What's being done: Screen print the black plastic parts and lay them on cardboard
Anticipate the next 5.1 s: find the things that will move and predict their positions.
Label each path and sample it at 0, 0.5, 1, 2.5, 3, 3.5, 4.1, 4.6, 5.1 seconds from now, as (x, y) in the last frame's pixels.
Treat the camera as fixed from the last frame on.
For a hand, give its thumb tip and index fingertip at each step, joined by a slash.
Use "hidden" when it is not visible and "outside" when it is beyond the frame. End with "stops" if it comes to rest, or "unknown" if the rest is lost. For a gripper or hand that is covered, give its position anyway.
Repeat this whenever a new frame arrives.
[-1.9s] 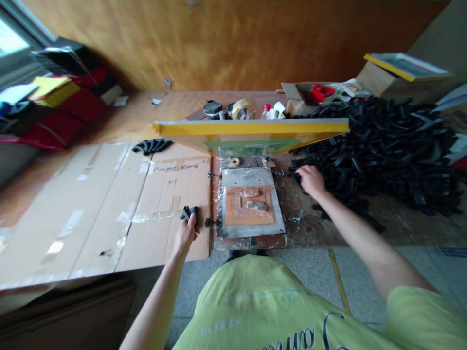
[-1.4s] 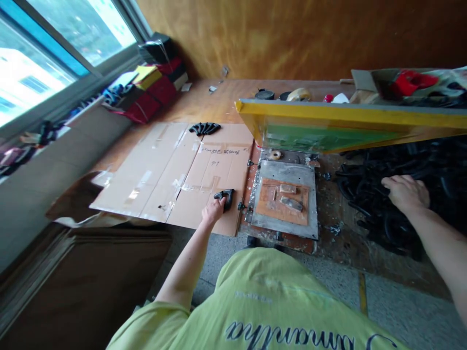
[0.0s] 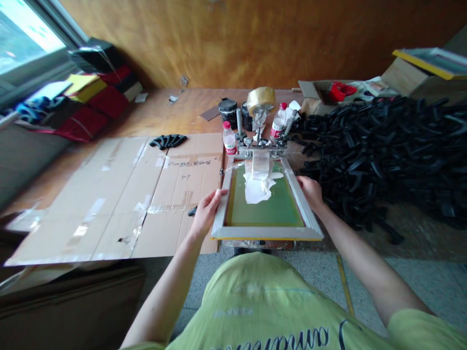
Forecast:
yellow-edged printing screen frame: (263, 199) (257, 197) (258, 197) (269, 134) (269, 134) (262, 199) (259, 196) (259, 198) (274, 163)
ink squeegee: (260, 163) (258, 198) (261, 207) hidden hidden (260, 165) (259, 202) (261, 198) (259, 142)
black plastic handle: hidden hidden hidden (343, 193) (259, 202) hidden hidden hidden (264, 200)
left hand: (221, 191)/(228, 191) (231, 206)/(228, 198) (231, 205)/(228, 199) (194, 220)/(194, 228) (208, 158)/(215, 163) (221, 197)/(226, 194) (231, 210)/(228, 204) (230, 209)/(228, 202) (203, 155)/(221, 156)
right hand: (291, 182)/(290, 183) (262, 199)/(260, 202) (263, 208)/(259, 209) (339, 190)/(338, 194) (263, 202)/(259, 199) unknown

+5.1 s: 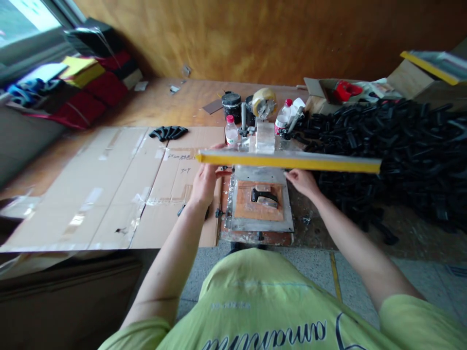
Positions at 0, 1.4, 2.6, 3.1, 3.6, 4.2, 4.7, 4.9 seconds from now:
yellow-edged printing screen frame: (277, 160) (273, 127) (259, 194) (260, 193) (278, 163) (289, 129) stops
ink squeegee: (265, 137) hidden (261, 200) (261, 197) (265, 133) stops
black plastic handle: (265, 196) (180, 218) stops
black plastic handle: hidden (282, 195) hidden hidden (264, 197) (212, 219) (177, 225) (178, 221)
black plastic handle: hidden hidden hidden hidden hidden hidden (317, 186) (290, 189)
left hand: (208, 148)/(225, 150) (203, 189)/(206, 195) (230, 203)/(227, 196) (230, 203)/(227, 196) (205, 146)/(225, 153) (217, 214)/(221, 218) (186, 220)/(188, 229) (191, 221)/(184, 220)
right hand: (285, 173)/(288, 177) (290, 200)/(283, 192) (267, 198)/(263, 200) (262, 200)/(257, 197) unknown

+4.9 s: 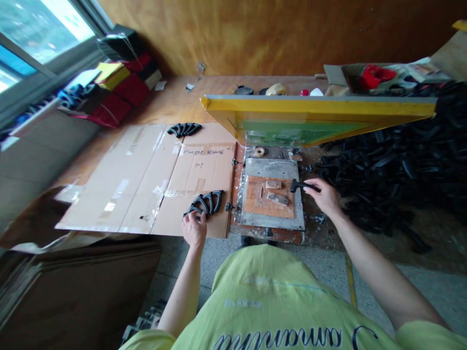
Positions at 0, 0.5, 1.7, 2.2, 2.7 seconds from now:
yellow-edged printing screen frame: (299, 118) (299, 118) (299, 118) (299, 123) (272, 191)
ink squeegee: (278, 127) (278, 127) (278, 127) (274, 147) (271, 165)
black plastic handle: (218, 199) (219, 197) (190, 138) (194, 140) (194, 140)
black plastic handle: (211, 201) (210, 199) (182, 137) (188, 139) (188, 139)
black plastic handle: (204, 203) (202, 201) (175, 138) (182, 140) (182, 140)
black plastic handle: (198, 206) (193, 207) (167, 138) (176, 141) (176, 141)
black plastic handle: (192, 212) (188, 216) (162, 141) (169, 143) (169, 143)
black plastic handle: (303, 186) (270, 189) (243, 172) (270, 187) hidden
left hand: (204, 213)/(197, 212) (219, 206)/(210, 205) (196, 148)/(190, 143) (215, 121)/(236, 134) (243, 196)/(234, 185)
right hand: (307, 187)/(304, 181) (278, 193)/(268, 190) (272, 196)/(269, 186) (272, 210)/(267, 203) (274, 167)/(275, 154)

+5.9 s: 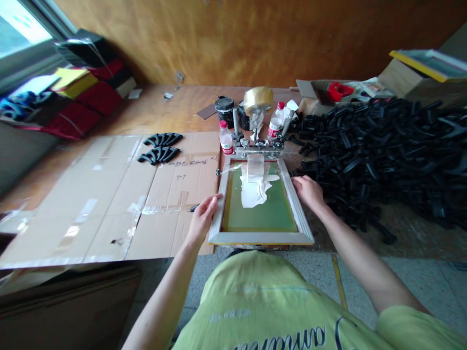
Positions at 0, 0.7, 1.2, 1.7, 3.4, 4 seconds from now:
yellow-edged printing screen frame: (258, 200) (256, 197) (257, 201) (268, 140) (260, 201) (255, 198)
ink squeegee: (255, 166) (259, 201) (255, 175) hidden (258, 162) (255, 177)
black plastic handle: hidden hidden hidden (259, 199) (192, 217) (192, 217)
left hand: (218, 198)/(223, 196) (226, 209)/(226, 204) (224, 205)/(222, 198) (198, 147)/(219, 149) (214, 195)/(221, 195) (227, 211)/(223, 203)
right hand: (292, 182)/(288, 178) (260, 206)/(258, 208) (256, 178)/(252, 163) (264, 198)/(269, 199) unknown

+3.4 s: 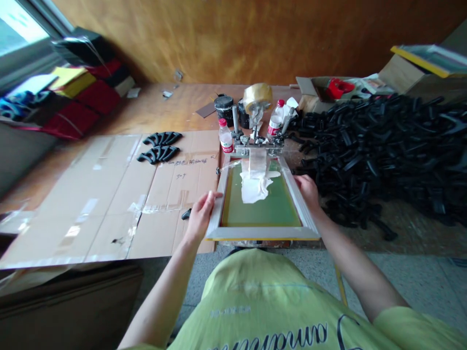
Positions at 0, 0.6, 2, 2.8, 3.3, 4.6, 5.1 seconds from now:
yellow-edged printing screen frame: (260, 199) (255, 196) (277, 132) stops
ink squeegee: (258, 160) (255, 175) hidden hidden hidden (259, 132) (259, 132)
black plastic handle: hidden hidden (261, 199) (261, 205) (260, 210) hidden hidden
left hand: (214, 193)/(221, 193) (227, 209)/(223, 201) (198, 133)/(212, 144) (241, 200)/(249, 200) (239, 200)/(244, 209) unknown

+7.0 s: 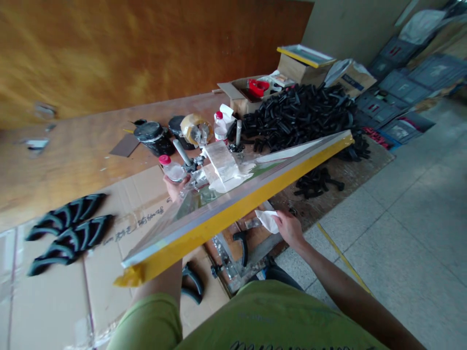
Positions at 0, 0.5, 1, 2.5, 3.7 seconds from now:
clear bottle with pink cap: hidden hidden hidden (256, 231) (158, 227)
white tissue: (268, 220) (291, 215) (302, 216) (314, 219) (296, 223)
right hand: (276, 216)/(274, 216) (295, 209)/(294, 206) (311, 214)/(302, 209) (319, 214)/(309, 209) (293, 216)/(290, 213)

